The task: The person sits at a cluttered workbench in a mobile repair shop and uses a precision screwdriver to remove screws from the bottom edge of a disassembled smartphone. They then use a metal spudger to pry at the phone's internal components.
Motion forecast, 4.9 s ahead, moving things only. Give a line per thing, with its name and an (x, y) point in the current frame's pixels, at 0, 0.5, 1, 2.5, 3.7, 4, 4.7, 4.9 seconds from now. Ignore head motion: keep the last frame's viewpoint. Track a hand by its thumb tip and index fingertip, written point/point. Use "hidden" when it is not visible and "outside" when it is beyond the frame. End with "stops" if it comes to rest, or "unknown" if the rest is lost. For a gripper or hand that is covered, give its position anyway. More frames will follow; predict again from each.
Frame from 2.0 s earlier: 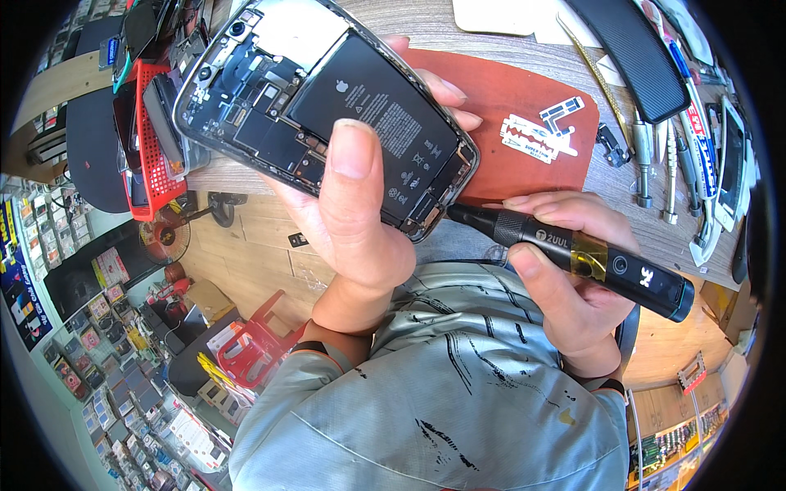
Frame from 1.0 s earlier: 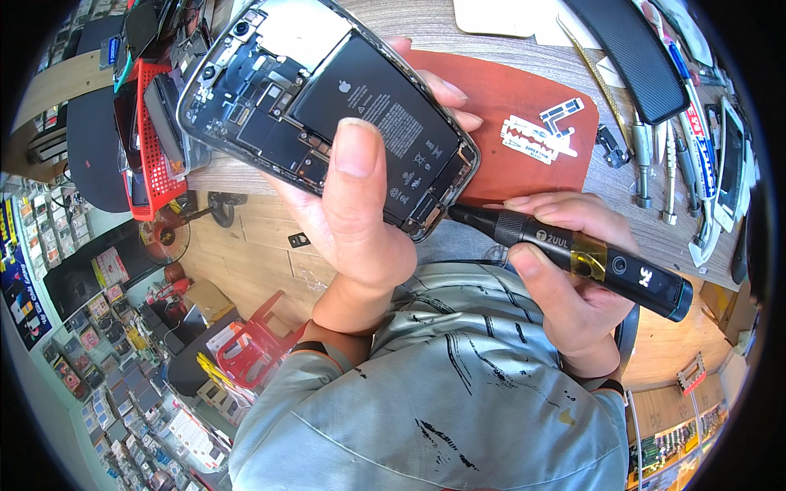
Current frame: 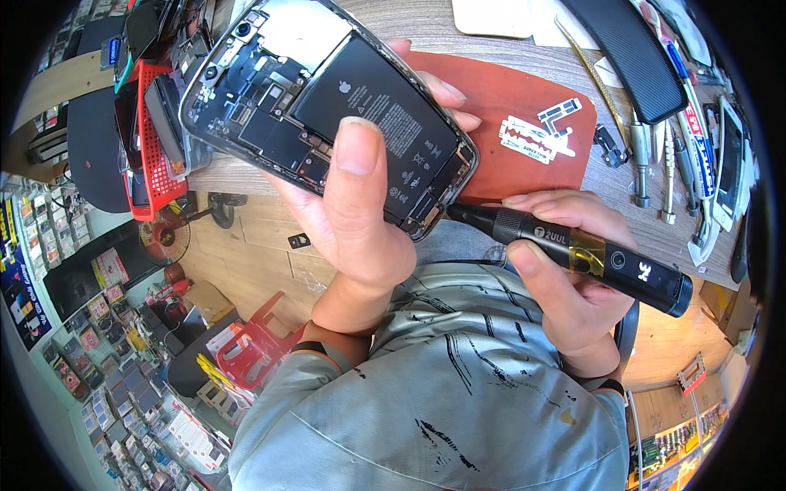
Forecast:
black pen-shaped electric rotary tool: (570, 248) (570, 247) (571, 250) (570, 260) (560, 286) (560, 286) (561, 281) (563, 280)
left hand: (278, 133)/(365, 50) (283, 137)/(368, 49) (281, 128)/(368, 47) (289, 123)/(371, 48) (297, 130)/(378, 49) (302, 125)/(374, 49) stops
right hand: (508, 261)/(540, 211) (507, 261)/(543, 210) (504, 258)/(545, 212) (504, 264)/(547, 218) (488, 279)/(539, 235) (488, 279)/(536, 237) stops

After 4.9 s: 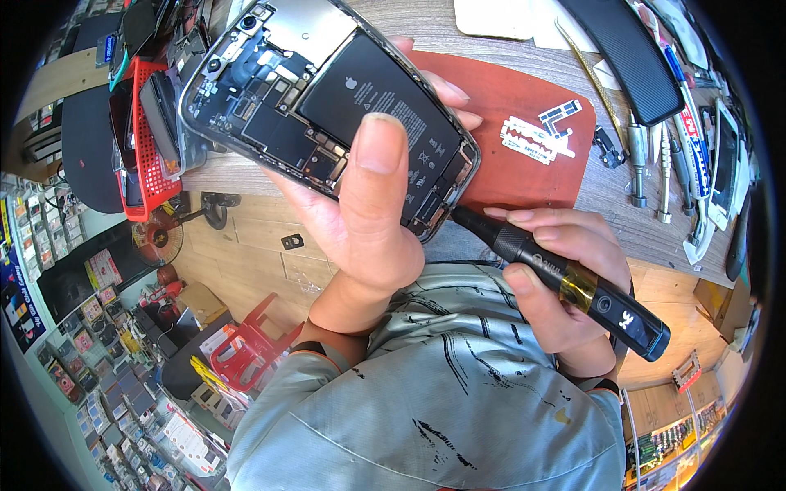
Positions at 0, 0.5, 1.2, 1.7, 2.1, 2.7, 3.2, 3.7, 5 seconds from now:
black pen-shaped electric rotary tool: (564, 277) (567, 271) (571, 257) (571, 254) (572, 252) (573, 248) (573, 249) (572, 248) (581, 245)
right hand: (494, 274)/(540, 230) (496, 268)/(536, 225) (503, 260)/(544, 213) (505, 256)/(546, 215) (507, 258)/(545, 212) (508, 253)/(546, 211) (508, 253)/(545, 210) (509, 252)/(546, 208) (520, 252)/(559, 212)

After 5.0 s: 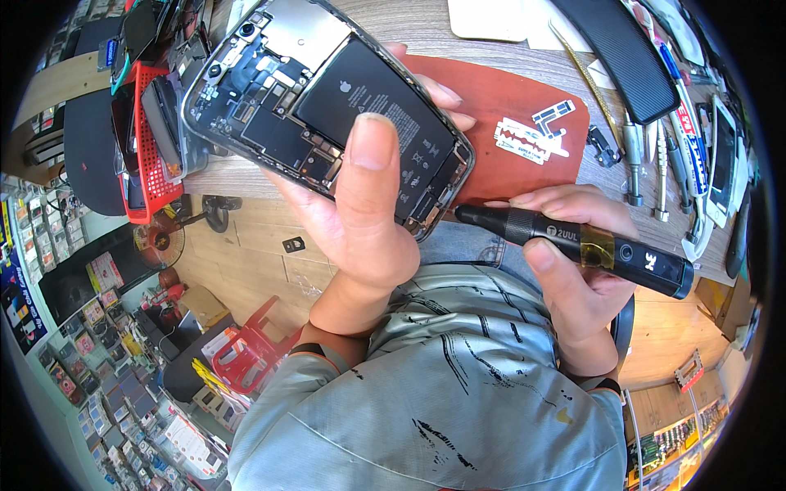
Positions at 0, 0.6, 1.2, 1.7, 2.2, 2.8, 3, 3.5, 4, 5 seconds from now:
opened smartphone with exposed battery: (328, 109) (324, 111) (327, 106) (327, 106) (337, 102) (338, 105) (353, 94) (348, 107) stops
black pen-shaped electric rotary tool: (577, 242) (572, 242) (573, 232) (575, 235) (592, 239) (719, 246) (705, 233) (703, 237) (708, 234) (739, 178)
left hand: (310, 124)/(376, 52) (306, 124)/(373, 54) (300, 127)/(371, 50) (302, 127)/(374, 51) (320, 103)/(379, 47) (345, 86)/(336, 43) (324, 83)/(386, 42) (305, 88)/(353, 42) (326, 91)/(332, 37) (333, 92)/(328, 39)
right hand: (516, 250)/(554, 209) (512, 255)/(546, 212) (513, 249)/(545, 200) (514, 250)/(546, 201) (542, 254)/(580, 203) (675, 334)/(727, 214) (704, 339)/(710, 206) (689, 273)/(718, 206) (704, 270)/(721, 198) (729, 196)/(739, 172)

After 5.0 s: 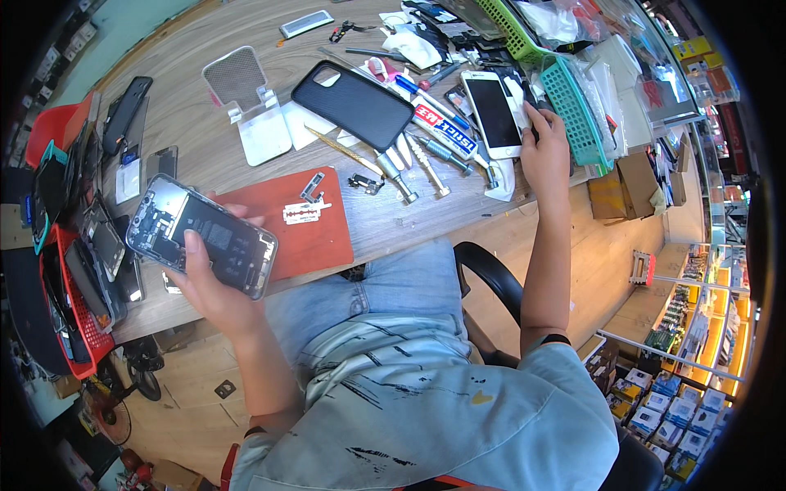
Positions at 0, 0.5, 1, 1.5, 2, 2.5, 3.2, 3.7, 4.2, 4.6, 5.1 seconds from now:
opened smartphone with exposed battery: (203, 237) (201, 236) (198, 233) (214, 220) (219, 219) (213, 223) (212, 224) (213, 223) (213, 221) (220, 229) (219, 230)
black pen-shaped electric rotary tool: (529, 108) (532, 115) (531, 124) stops
blue-grey precision screwdriver: (443, 152) (443, 152) (443, 152) (443, 152) (443, 152) (443, 152) (443, 152) (438, 154) (385, 204) (323, 266) (309, 266)
left hand: (190, 232)/(181, 200) (183, 237)/(192, 196) (171, 237)/(199, 190) (217, 216)/(236, 177) (220, 217)/(229, 178) (214, 225)/(229, 183) (213, 228)/(221, 184) (217, 226)/(222, 185) (218, 218)/(225, 179) (223, 222)/(236, 183) (210, 222)/(230, 176)
right hand: (529, 129)/(527, 104) (524, 129)/(530, 121) (475, 133)/(479, 128) (439, 173)/(451, 165) (442, 168)/(452, 161) (443, 157)/(453, 151) (455, 103)/(456, 96) (447, 160)/(456, 157) (476, 146)/(472, 124) (344, 269)/(325, 253) (323, 272)/(304, 256)

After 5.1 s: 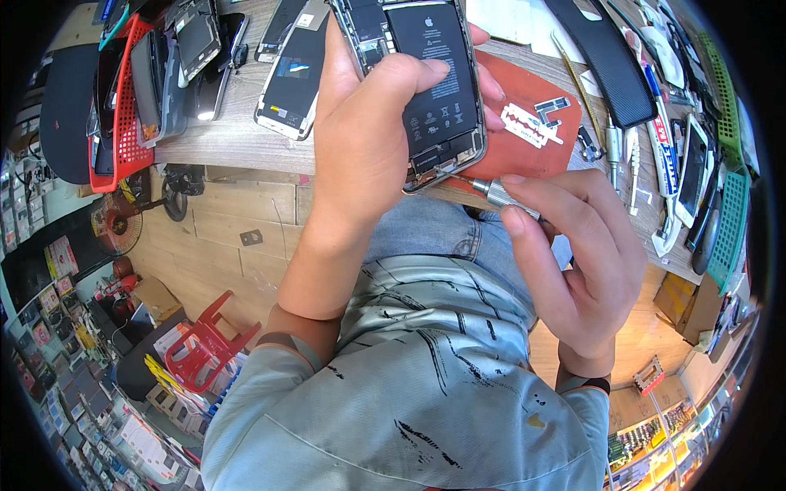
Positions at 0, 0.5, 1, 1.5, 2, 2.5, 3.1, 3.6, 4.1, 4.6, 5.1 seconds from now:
opened smartphone with exposed battery: (411, 74) (413, 73) (416, 76) (418, 76) (387, 61) (393, 68) (378, 109) (398, 106) (405, 102) (403, 108) (403, 108)
blue-grey precision screwdriver: (510, 199) (491, 205) (488, 195) (474, 200) (677, 191) (661, 184) (656, 188) stops
left hand: (417, 54)/(464, 19) (428, 66)/(455, 25) (427, 70)/(440, 29) (439, 63)/(448, 18) (421, 73)/(436, 24) (372, 72)/(369, 16) (354, 108)/(328, 39) (368, 94)/(306, 2) (356, 98)/(300, 10) (301, 127)/(264, 70) (266, 215)/(277, 210)
right hand: (517, 217)/(520, 187) (505, 226)/(503, 193) (502, 213)/(501, 185) (495, 228)/(491, 196) (668, 184)/(680, 172) (648, 183)/(664, 181) (646, 183)/(660, 184) (683, 232)/(691, 230) (672, 239)/(676, 236) (670, 238)/(674, 235) (666, 246)/(669, 242)

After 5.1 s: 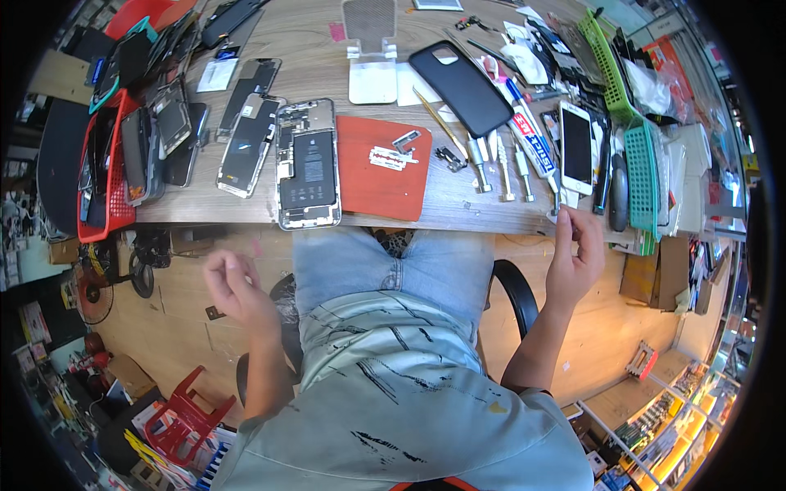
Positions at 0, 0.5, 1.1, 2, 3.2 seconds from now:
left hand: (228, 255)/(236, 252) (327, 260)/(304, 240) (291, 299)/(239, 284) (252, 331)/(235, 336) (272, 343)/(267, 354)
right hand: (562, 214)/(564, 210) (506, 254)/(509, 250) (430, 260)/(427, 253) unknown

